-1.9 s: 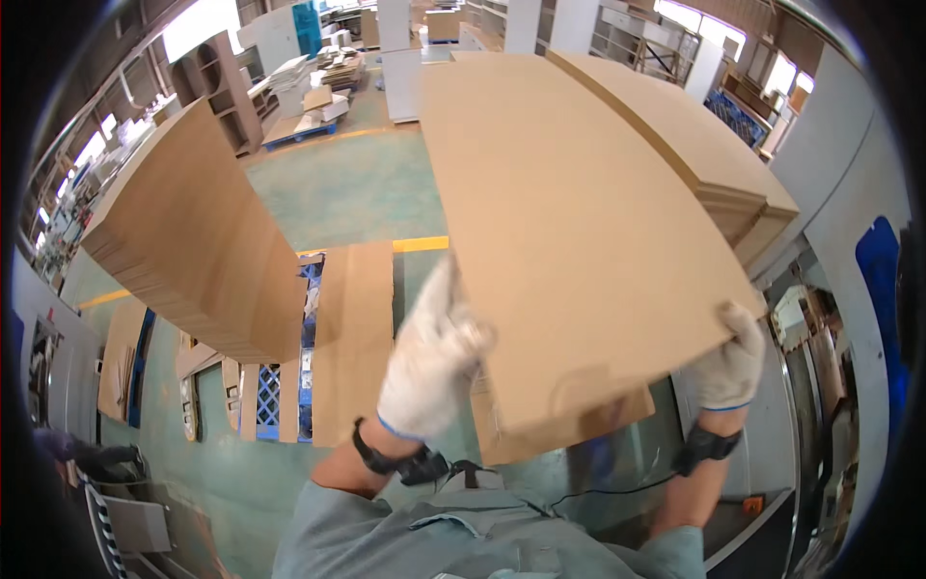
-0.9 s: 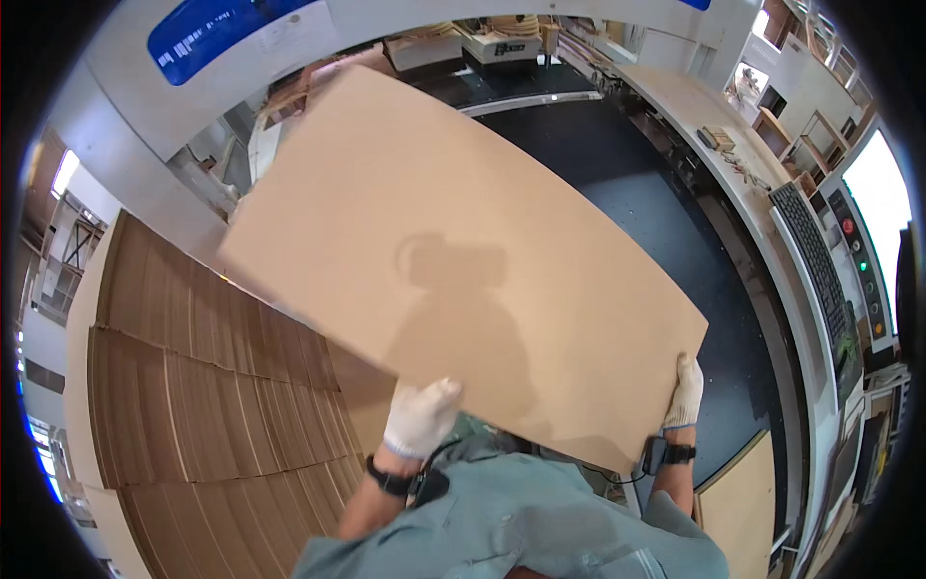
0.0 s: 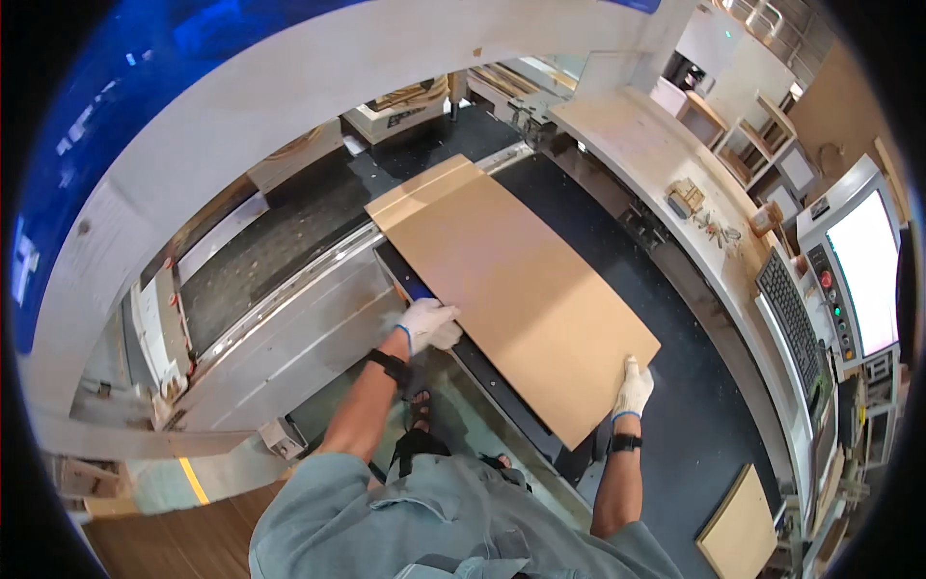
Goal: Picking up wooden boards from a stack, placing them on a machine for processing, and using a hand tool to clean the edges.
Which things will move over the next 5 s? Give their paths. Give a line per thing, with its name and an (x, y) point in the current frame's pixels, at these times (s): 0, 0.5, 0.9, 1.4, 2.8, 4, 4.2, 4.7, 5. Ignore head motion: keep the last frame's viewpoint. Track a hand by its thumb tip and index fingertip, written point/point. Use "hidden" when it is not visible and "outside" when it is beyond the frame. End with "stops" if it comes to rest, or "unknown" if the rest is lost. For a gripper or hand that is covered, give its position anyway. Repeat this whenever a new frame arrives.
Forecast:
plain tan wooden board: (514, 289) (513, 236) (546, 206) (547, 207) (544, 201) (632, 264) stops
left hand: (454, 319)/(455, 314) (461, 282)/(474, 240) (506, 239)/(513, 206) (495, 217)/(500, 188) (487, 216)/(498, 183) (488, 262)/(480, 238) (551, 328)/(553, 300) (663, 514)/(669, 503) (712, 506)/(720, 495)
right hand: (631, 358)/(632, 354) (528, 365)/(552, 332) (572, 313)/(589, 284) (568, 285)/(572, 252) (559, 283)/(568, 254) (543, 554)/(545, 551) (530, 572)/(533, 569) outside outside

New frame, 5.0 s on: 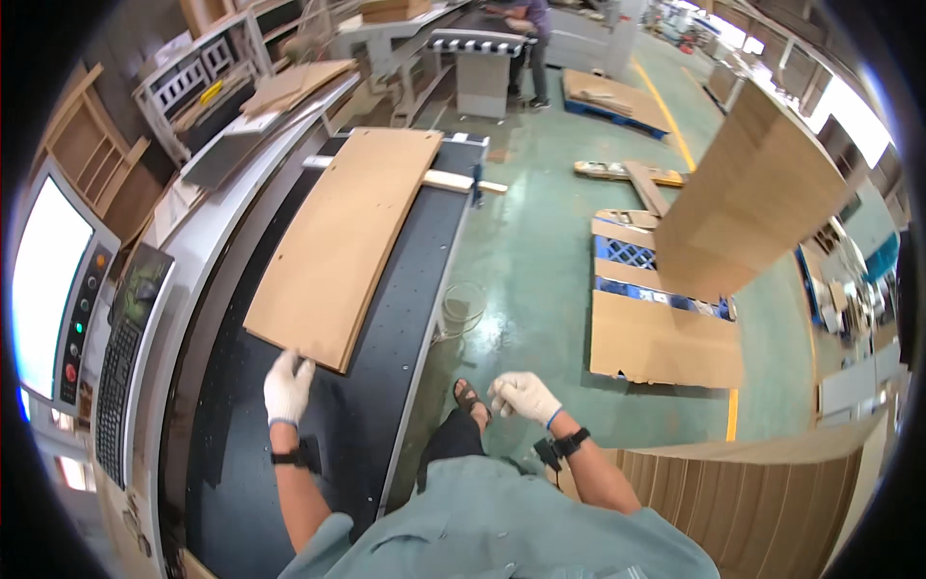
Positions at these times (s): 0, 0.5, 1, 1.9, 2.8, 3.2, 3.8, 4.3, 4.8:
blue air blow gun: (477, 184) (477, 184) (477, 184) (477, 184) (477, 184) (469, 186) (435, 134) (387, 110) (379, 113)
left hand: (306, 366)/(293, 354) (284, 315)/(255, 306) (282, 323)/(257, 321) (321, 201)/(307, 217) (306, 229)/(290, 229) (278, 329)/(251, 341) (340, 395)/(325, 410) (379, 396)/(349, 408) (379, 394)/(356, 408)
right hand: (494, 382)/(487, 395) (391, 281)/(397, 300) (379, 286)/(390, 307) (409, 190)/(428, 190) (470, 221)/(475, 225) (473, 211)/(467, 205) (448, 148)/(444, 153) (397, 120)/(395, 117) (400, 110)/(403, 104)

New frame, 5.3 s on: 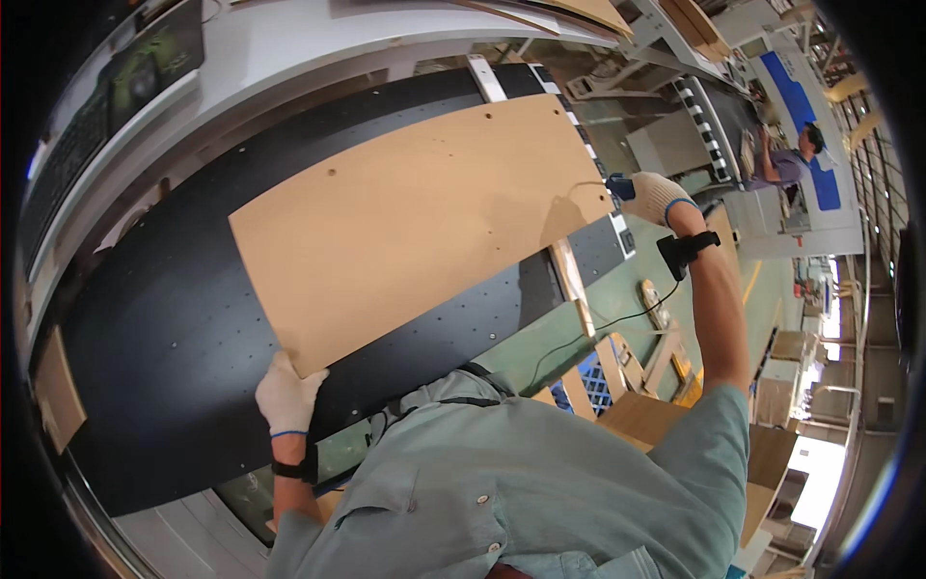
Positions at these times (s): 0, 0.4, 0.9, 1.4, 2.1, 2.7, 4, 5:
stacked tan boards with drilled holes: (427, 220) (392, 231) (390, 232) (411, 222) (441, 216) (459, 222) (446, 216) (426, 214)
blue air blow gun: (619, 187) (508, 116) (366, 160) (314, 358) (489, 365) (583, 310) (594, 307) (594, 307)
left hand: (319, 373)/(289, 363) (327, 366)/(297, 361) (332, 372)/(299, 364) (274, 379)/(269, 362) (283, 216)/(270, 177) (289, 219)/(266, 183) (272, 223)/(246, 199) (288, 291)/(255, 284)
right hand: (626, 204)/(636, 195) (519, 137)/(525, 132) (390, 173)/(403, 163) (356, 345)/(357, 332) (502, 381)/(502, 356) (571, 318)/(579, 304) (389, 325)/(395, 348) (597, 169)/(601, 182)

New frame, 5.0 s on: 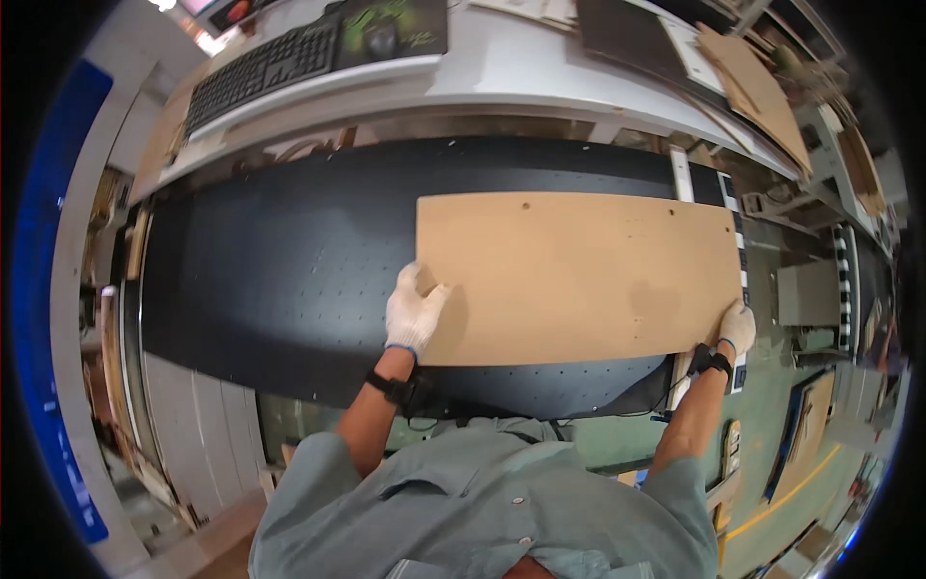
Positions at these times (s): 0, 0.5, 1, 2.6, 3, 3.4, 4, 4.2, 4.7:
stacked tan boards with drilled holes: (586, 278) (592, 281) (590, 274) (601, 262) stops
left hand: (442, 286)/(414, 264) (436, 374)/(426, 330) (427, 360)/(426, 317) (556, 222)/(549, 182) (552, 225)/(551, 182) (522, 291)/(528, 240) (501, 329)/(511, 274) stops
right hand: (741, 299)/(740, 312) (677, 351)/(697, 350) (643, 371)/(655, 365) (643, 367)/(650, 362) (642, 364)/(649, 359) (641, 364)/(649, 358) (642, 365)/(649, 359) (644, 367)/(650, 361) (637, 365)/(642, 354)

